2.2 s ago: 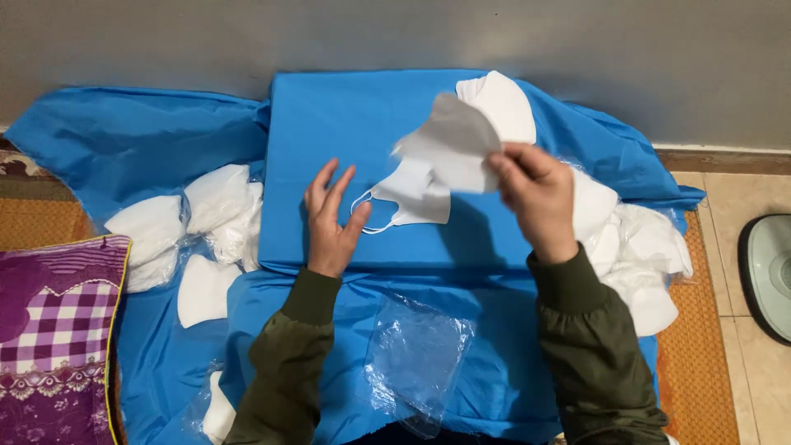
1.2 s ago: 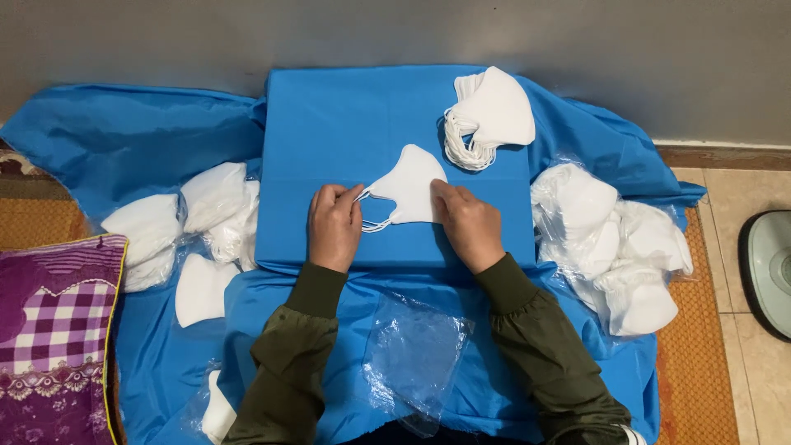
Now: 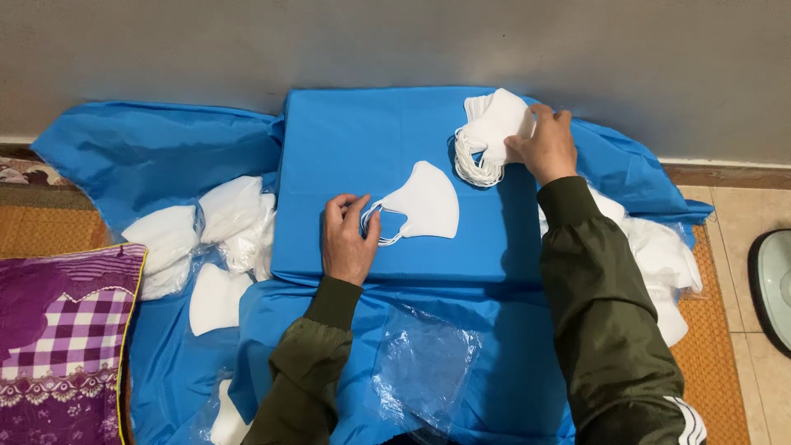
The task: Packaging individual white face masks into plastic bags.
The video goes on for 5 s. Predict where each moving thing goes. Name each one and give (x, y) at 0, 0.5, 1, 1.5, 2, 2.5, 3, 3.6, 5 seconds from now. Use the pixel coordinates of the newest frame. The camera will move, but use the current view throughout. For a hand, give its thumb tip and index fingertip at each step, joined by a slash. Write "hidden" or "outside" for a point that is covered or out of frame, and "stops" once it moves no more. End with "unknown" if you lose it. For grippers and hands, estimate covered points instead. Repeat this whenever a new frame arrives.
white face mask: (504, 122) (504, 120) (504, 124) (507, 124) (505, 126) (509, 124) (447, 184) (427, 203) (432, 213)
left hand: (376, 214)/(368, 200) (375, 213)/(370, 200) (374, 213)/(368, 200) (372, 213)/(369, 199) (373, 214)/(369, 201) (372, 216)/(367, 200) (417, 219)/(386, 166) (371, 216)/(371, 197) (377, 210)/(370, 195)
right hand: (511, 138)/(537, 110) (512, 140)/(531, 107) (531, 128)/(533, 116) (535, 128)/(537, 111) (538, 132)/(538, 125) (542, 124)/(546, 113) (488, 178)/(488, 167) (453, 199)/(445, 180) (516, 139)/(541, 116)

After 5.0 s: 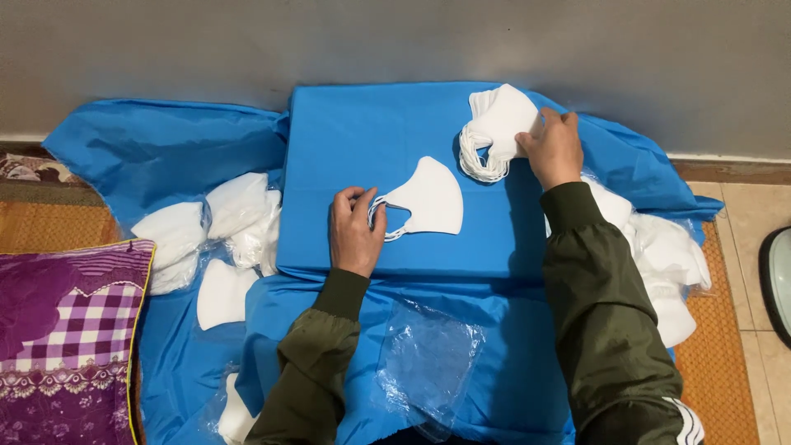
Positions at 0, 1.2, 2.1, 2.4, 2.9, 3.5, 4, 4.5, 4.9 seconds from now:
white face mask: (508, 121) (508, 119) (456, 171) (439, 186) (428, 197) stops
left hand: (382, 206)/(375, 192) (380, 208)/(374, 193) (395, 213)/(374, 167) (390, 207)/(384, 177) (378, 213)/(377, 196) stops
right hand: (520, 135)/(545, 112) (520, 136)/(542, 112) (494, 176)/(494, 166) (471, 199)/(476, 172) (455, 205)/(446, 187) (482, 189)/(484, 178) (519, 130)/(545, 97) (519, 131)/(537, 112) (517, 132)/(540, 105)

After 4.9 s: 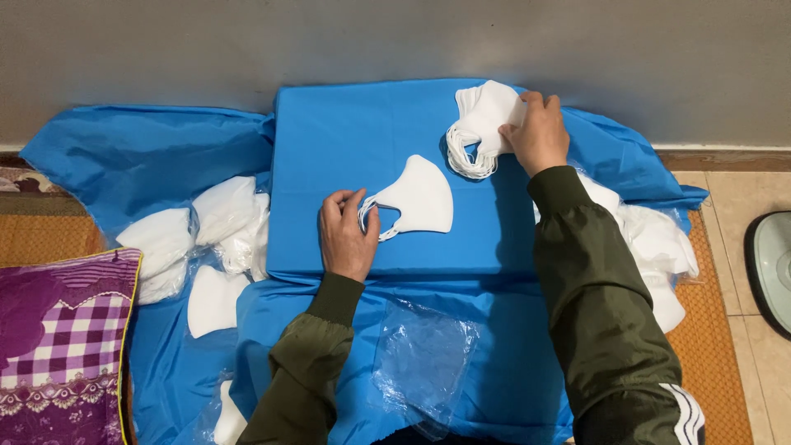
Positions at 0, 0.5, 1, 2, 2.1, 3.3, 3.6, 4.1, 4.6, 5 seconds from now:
white face mask: (494, 116) (495, 116) (472, 134) (422, 193) stops
right hand: (504, 127)/(526, 100) (508, 127)/(524, 107) (499, 145)/(500, 141) (447, 197)/(448, 176) (445, 196)/(445, 178) (515, 127)/(538, 98) (510, 133)/(535, 109) (510, 135)/(528, 112) (526, 118)/(530, 117) (521, 122)/(525, 116)

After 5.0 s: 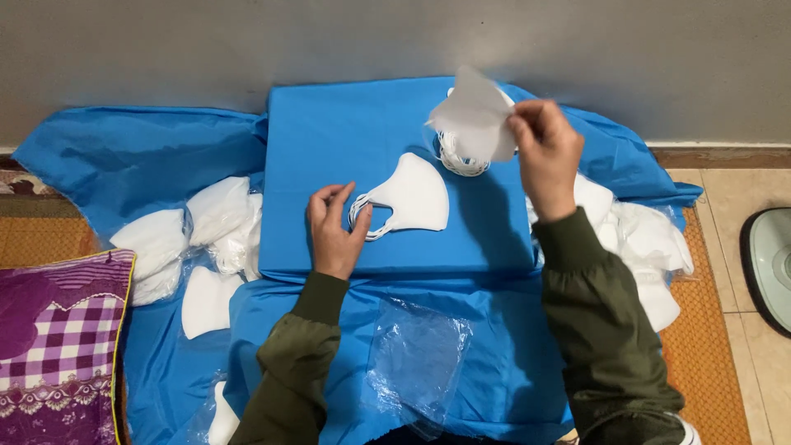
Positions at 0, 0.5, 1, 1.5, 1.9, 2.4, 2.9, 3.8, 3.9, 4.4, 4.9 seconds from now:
white face mask: (475, 117) (418, 179) (408, 193) (406, 195) (408, 196) (408, 196) (408, 196) (408, 196) (408, 196) hidden hidden
white face mask: hidden (489, 116) (489, 116) (489, 116) (489, 116) (489, 116) (483, 114) (453, 149) (437, 167) (418, 185) (411, 191)
left hand: (370, 207)/(353, 184) (367, 204)/(354, 165) (359, 208)/(358, 188) (357, 212)/(358, 194) (360, 209)/(352, 188) (365, 209)/(356, 190) (364, 209)/(356, 191) (363, 208)/(347, 176) (368, 210)/(348, 165) (366, 206)/(365, 181) (362, 210)/(358, 188)
right hand: (512, 116)/(515, 110) (457, 179)/(463, 156) (440, 194)/(438, 171) (433, 196)/(430, 189) (482, 156)/(483, 140) (498, 124)/(525, 95) (498, 126)/(519, 103) (488, 155)/(486, 147) (479, 170)/(476, 158) (446, 191)/(449, 162) (440, 197)/(431, 182)

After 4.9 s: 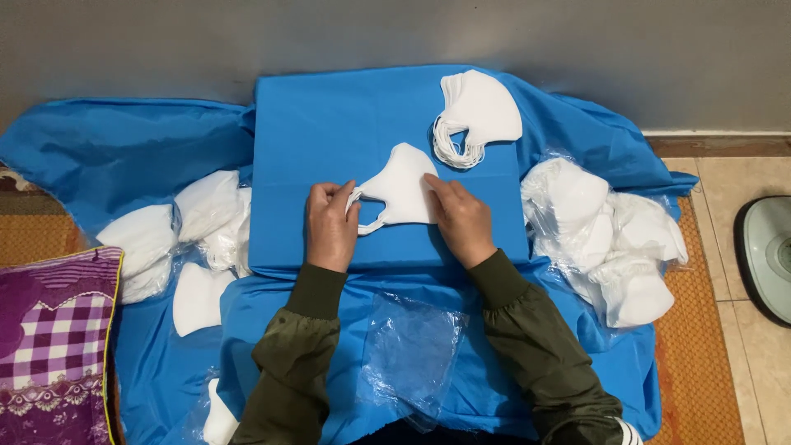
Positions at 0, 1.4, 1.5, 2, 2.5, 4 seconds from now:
white face mask: (488, 108) (483, 106) (483, 106) (483, 104) (482, 104) (402, 184)
right hand: (435, 192)/(426, 177) (497, 116)/(517, 94) (498, 120)/(516, 95) (497, 117)/(513, 103) (510, 99)/(516, 99) (427, 186)/(424, 178)

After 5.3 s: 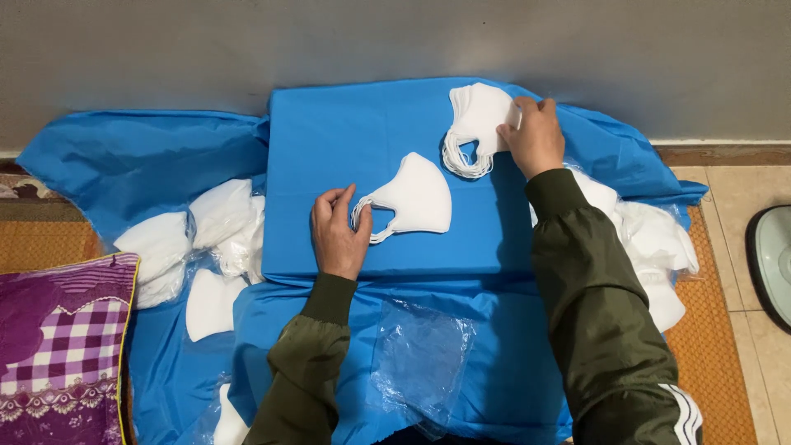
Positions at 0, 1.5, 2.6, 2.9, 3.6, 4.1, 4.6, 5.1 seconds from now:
white face mask: (488, 117) (423, 178) (414, 194) (410, 194) (418, 195) stops
left hand: (365, 206)/(355, 187) (385, 211)/(373, 175) (365, 216)/(358, 194) (361, 214)/(360, 195) (370, 208)/(358, 189) (368, 210)/(357, 191) (367, 210)/(358, 190) (371, 210)/(355, 185)
right hand: (503, 127)/(522, 102) (460, 185)/(464, 162) (441, 198)/(438, 178) (436, 198)/(433, 186) (494, 126)/(516, 99) (491, 128)/(517, 98) (499, 128)/(518, 106) (513, 108)/(514, 109)

